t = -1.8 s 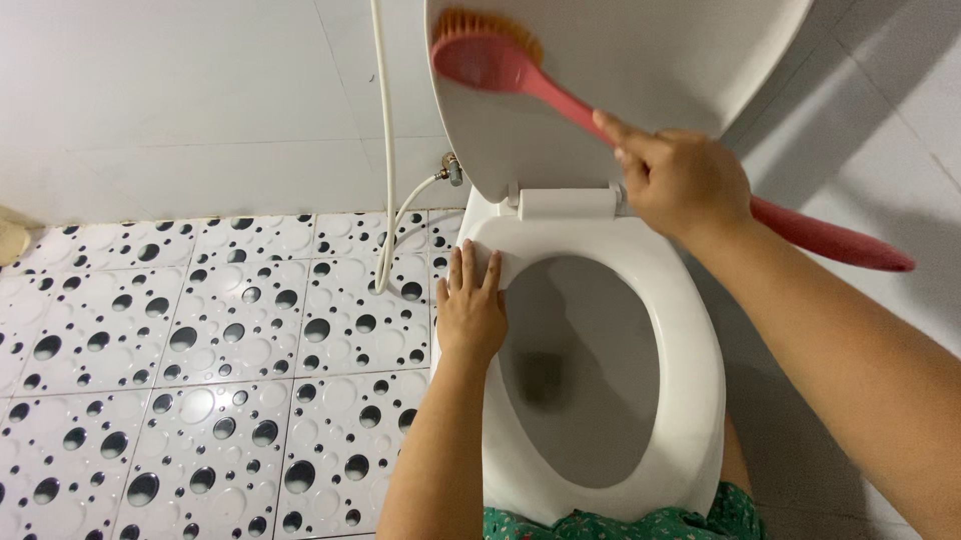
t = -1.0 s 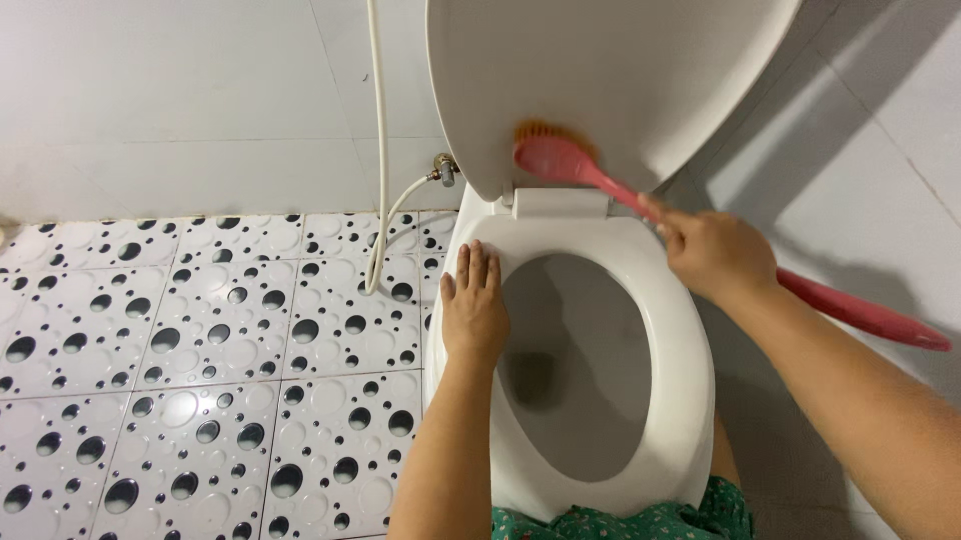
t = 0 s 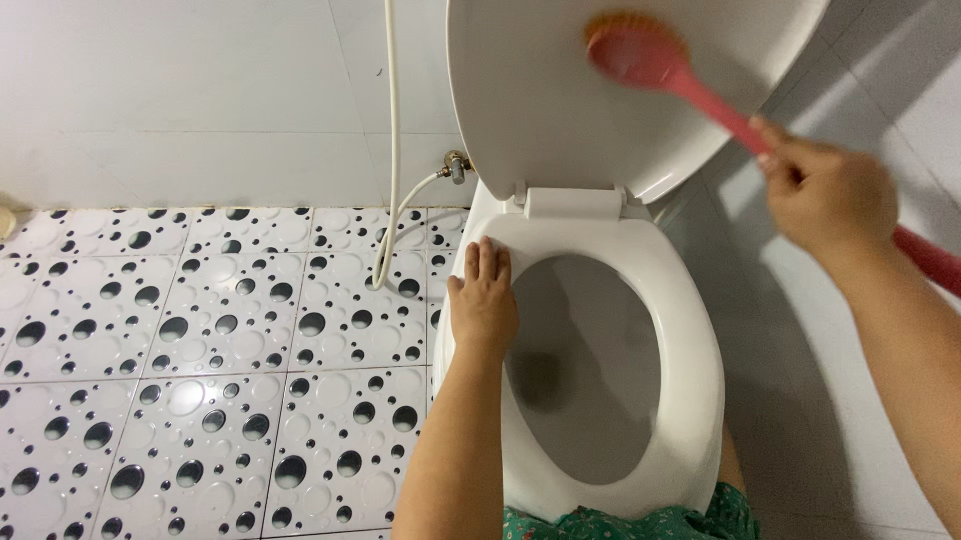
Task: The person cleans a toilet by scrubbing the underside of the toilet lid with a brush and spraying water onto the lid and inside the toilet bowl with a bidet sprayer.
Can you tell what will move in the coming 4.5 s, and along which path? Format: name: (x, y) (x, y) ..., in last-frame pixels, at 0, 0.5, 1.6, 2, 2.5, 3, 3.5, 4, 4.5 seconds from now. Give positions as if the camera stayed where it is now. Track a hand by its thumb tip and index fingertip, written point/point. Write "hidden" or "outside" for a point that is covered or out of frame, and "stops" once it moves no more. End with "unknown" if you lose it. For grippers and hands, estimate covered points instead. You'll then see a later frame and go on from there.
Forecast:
pink long-handled scrub brush: (751, 138) (709, 230) (818, 163) (724, 236) (740, 56) (710, 206) (679, 156) (756, 103) (669, 198)
right hand: (759, 157)/(754, 123) (720, 254)/(708, 214) (831, 202)/(836, 175) (740, 272)/(736, 244) (746, 64)/(755, 14) (725, 233)/(712, 197) (687, 173)/(695, 190) (745, 111)/(736, 138) (658, 199)/(689, 220)

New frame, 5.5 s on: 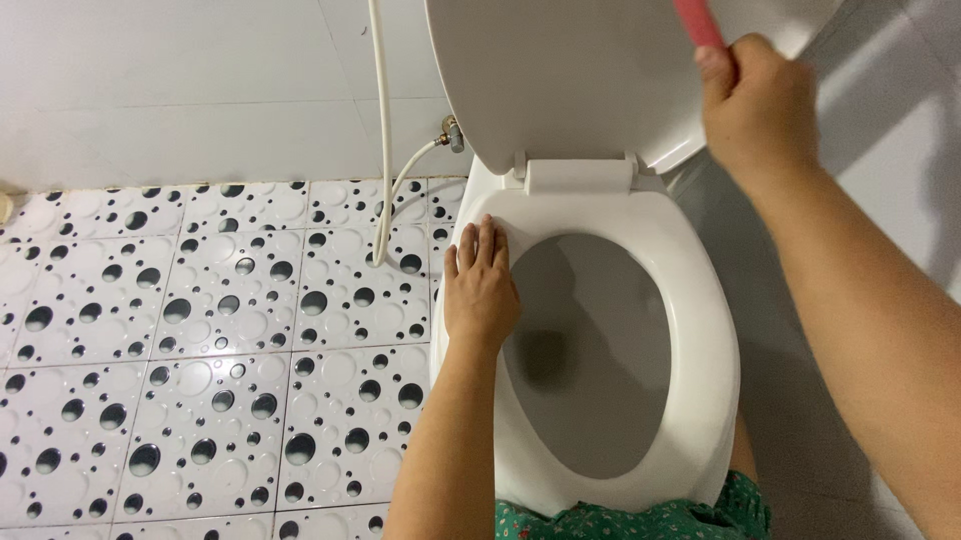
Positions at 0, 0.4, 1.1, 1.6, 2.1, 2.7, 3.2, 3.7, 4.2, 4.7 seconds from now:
pink long-handled scrub brush: (706, 33) (678, 196) (779, 28) (710, 110) (694, 145) (711, 133) (704, 179) (843, 3) (693, 204) (849, 77)
right hand: (699, 51)/(716, 88) (664, 194)/(689, 210) (778, 29)/(766, 76) (725, 129)/(738, 162) (691, 155)/(711, 179) (711, 135)/(735, 171) (716, 181)/(733, 211) (832, 33)/(830, 98) (706, 214)/(719, 244) (855, 103)/(842, 150)

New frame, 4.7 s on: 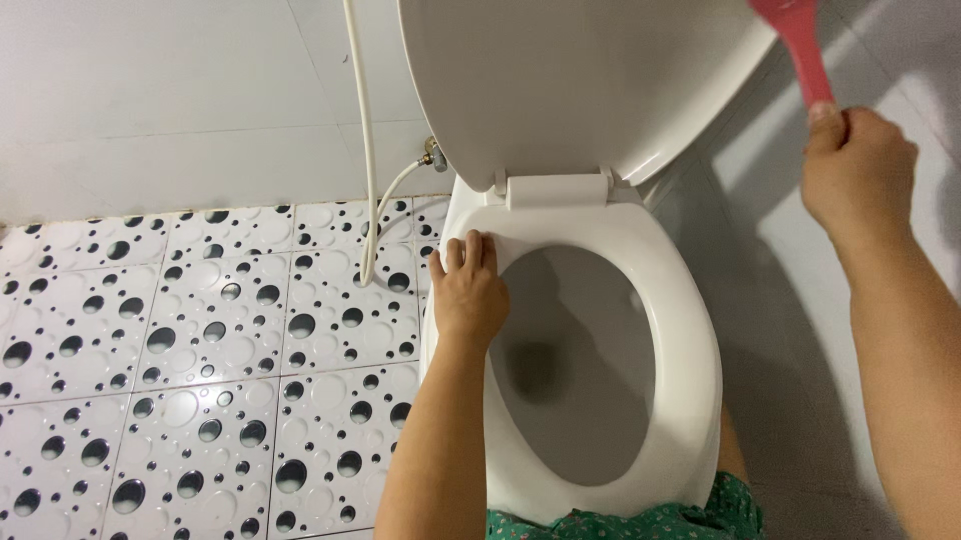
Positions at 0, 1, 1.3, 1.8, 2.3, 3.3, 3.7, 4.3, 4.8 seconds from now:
pink long-handled scrub brush: (814, 83) outside (593, 69) (674, 170) (654, 150) (635, 70) (690, 156) (690, 130) (822, 54)
right hand: (821, 107)/(812, 152) (757, 10)/(746, 62) (598, 80)/(621, 113) (677, 174)/(702, 203) (647, 150)/(675, 179) (640, 80)/(665, 115) (689, 160)/(715, 187) (701, 148)/(717, 183) (825, 80)/(835, 132)

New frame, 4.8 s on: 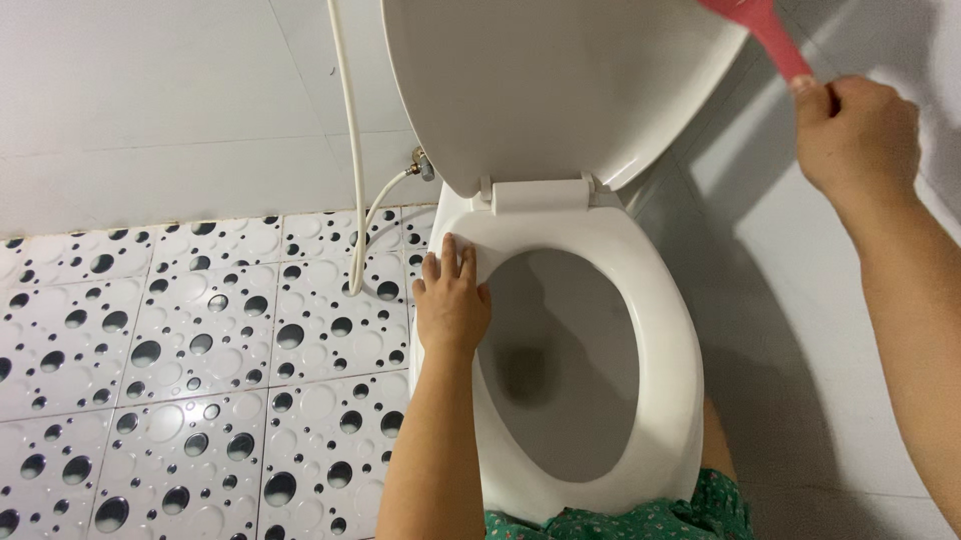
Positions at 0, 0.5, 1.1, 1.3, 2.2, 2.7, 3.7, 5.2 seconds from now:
pink long-handled scrub brush: (790, 63) (679, 207) (698, 155) (668, 204) (587, 171) (671, 182) (621, 175) (670, 191)
right hand: (794, 88)/(807, 137) (688, 211)/(705, 242) (721, 166)/(735, 209) (679, 213)/(698, 250) (602, 185)/(627, 221) (673, 182)/(696, 200) (619, 176)/(637, 193) (686, 196)/(695, 220)

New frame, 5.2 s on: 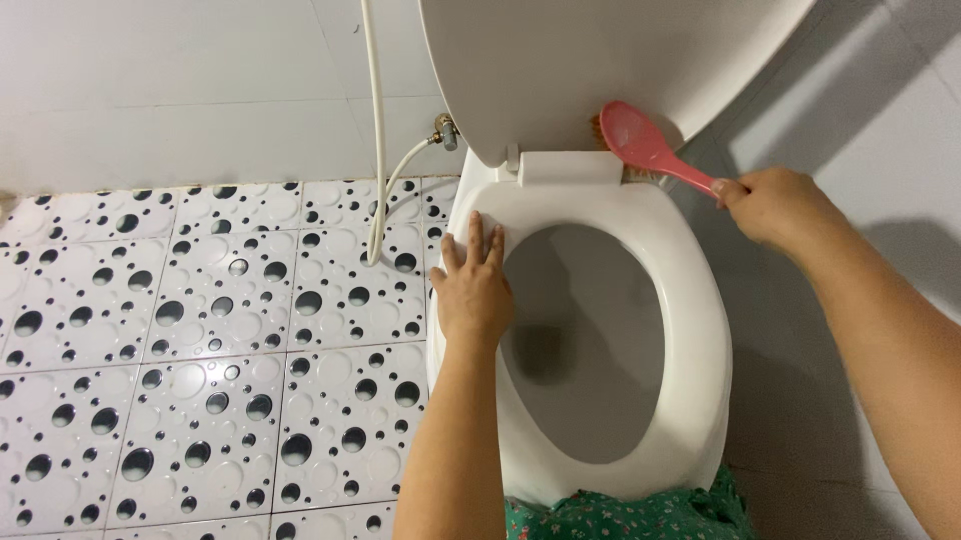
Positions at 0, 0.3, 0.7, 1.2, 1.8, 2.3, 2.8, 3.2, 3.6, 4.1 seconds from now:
pink long-handled scrub brush: (700, 181) (707, 198) (710, 226) (709, 233) (655, 242) (621, 185) (579, 131) outside outside outside
left hand: (494, 279)/(495, 228) (492, 278)/(494, 228) (490, 278)/(493, 229) (490, 278)/(493, 227) (492, 273)/(495, 223) (497, 291)/(477, 225) (484, 271)/(450, 196) (358, 288)/(474, 234) outside outside
right hand: (716, 187)/(723, 213) (723, 201)/(729, 230) (723, 238)/(717, 258) (720, 246)/(716, 258) (664, 248)/(653, 252) (634, 187)/(635, 209) (582, 131)/(570, 172) outside outside outside

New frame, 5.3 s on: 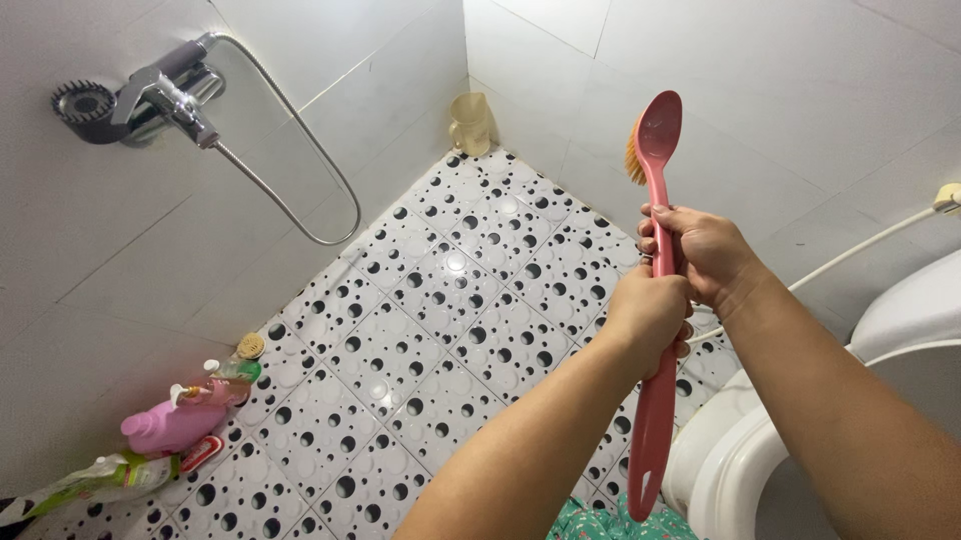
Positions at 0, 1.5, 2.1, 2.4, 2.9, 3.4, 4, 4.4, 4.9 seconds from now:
pink long-handled scrub brush: (662, 278) (778, 206) (787, 217) (806, 243) (798, 369) (811, 507) (775, 503) (822, 530) (843, 528)
white bidet sprayer with hose: (952, 199) outside outside (953, 232) (949, 361) outside outside outside outside
left hand: (685, 293)/(683, 285) (786, 171)/(781, 191) (789, 184)/(784, 198) (814, 214)/(807, 226) (856, 356)/(826, 368) (863, 511)/(841, 524) (806, 488)/(790, 493) (842, 521)/(841, 524) (863, 514)/(862, 519)
right hand: (660, 206)/(643, 211) (935, 207)/outside (944, 228)/outside (935, 237)/(948, 243) (904, 338)/(902, 354) outside/(950, 513) outside outside outside

